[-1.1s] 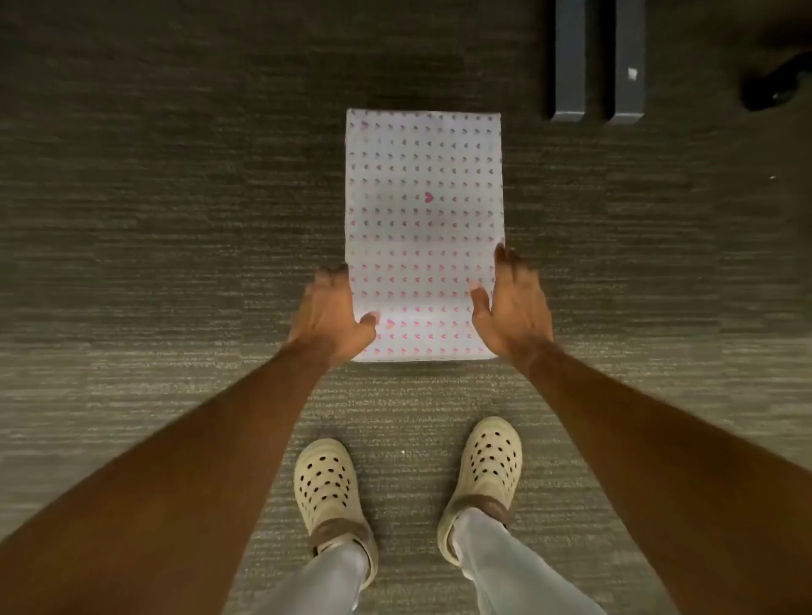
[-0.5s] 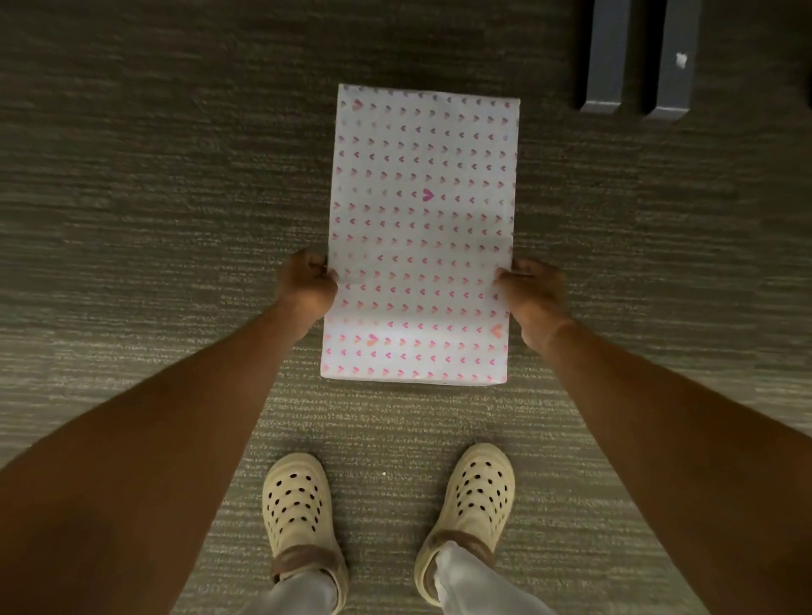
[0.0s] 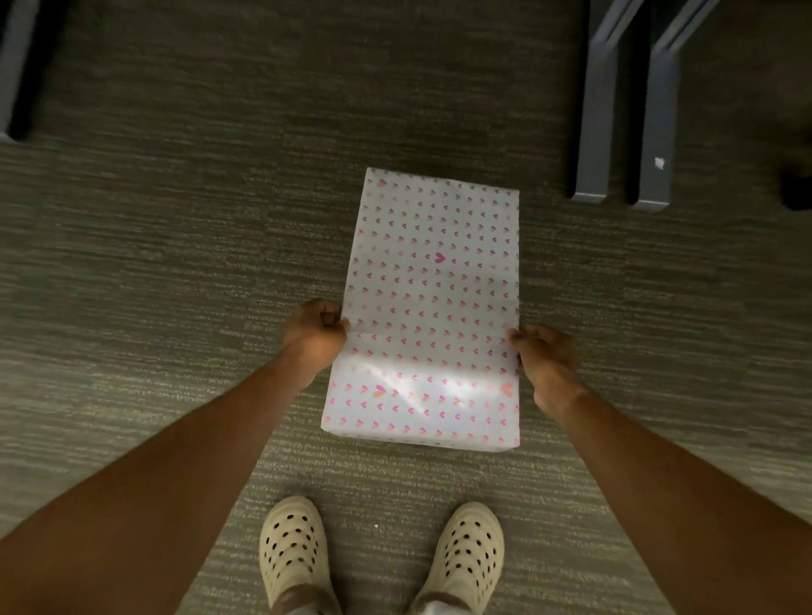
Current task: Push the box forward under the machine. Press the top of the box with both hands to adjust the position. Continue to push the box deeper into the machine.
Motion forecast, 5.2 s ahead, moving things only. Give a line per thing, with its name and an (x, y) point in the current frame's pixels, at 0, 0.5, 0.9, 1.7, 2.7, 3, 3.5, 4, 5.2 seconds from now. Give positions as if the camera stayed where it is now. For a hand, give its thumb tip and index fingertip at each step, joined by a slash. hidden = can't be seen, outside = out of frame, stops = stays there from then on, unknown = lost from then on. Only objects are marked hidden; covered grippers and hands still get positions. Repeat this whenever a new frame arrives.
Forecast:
white box with pink heart pattern: (431, 308) (435, 221) (457, 157) (472, 79) (478, 80) stops
left hand: (344, 316)/(349, 318) (347, 222)/(347, 225) (376, 158)/(375, 160) (402, 79)/(405, 80) (420, 61)/(401, 51) (448, 51)/outside (466, 55)/outside (459, 61)/outside unknown
right hand: (507, 326)/(504, 325) (522, 247)/(516, 252) (533, 175)/(533, 177) (537, 80)/(550, 86) (550, 50)/(548, 73) (523, 55)/(564, 15) (507, 56)/outside (509, 56)/outside (535, 86)/(548, 91)

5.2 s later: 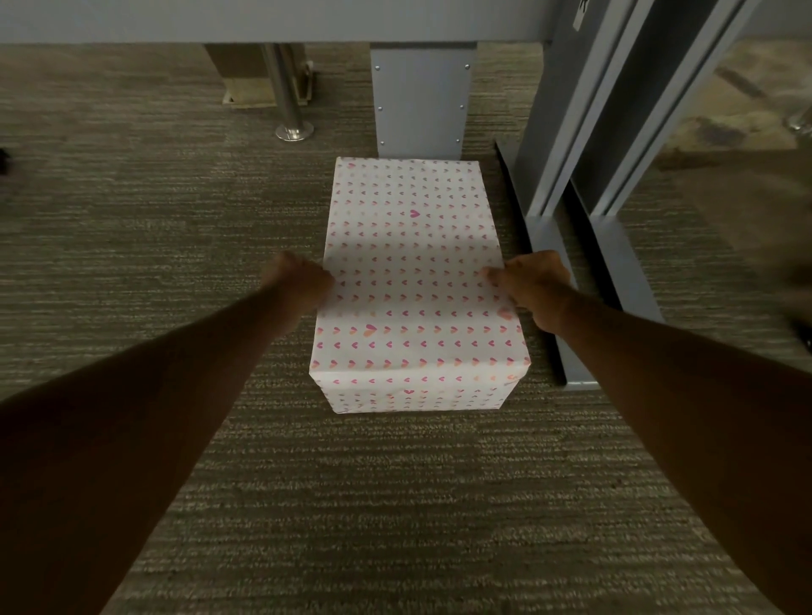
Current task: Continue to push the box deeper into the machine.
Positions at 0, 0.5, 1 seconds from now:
white box with pink heart pattern: (415, 276) (469, 262) (487, 265)
right hand: (482, 270)/(499, 272) (531, 246)/(545, 247) (548, 253)/(561, 254)

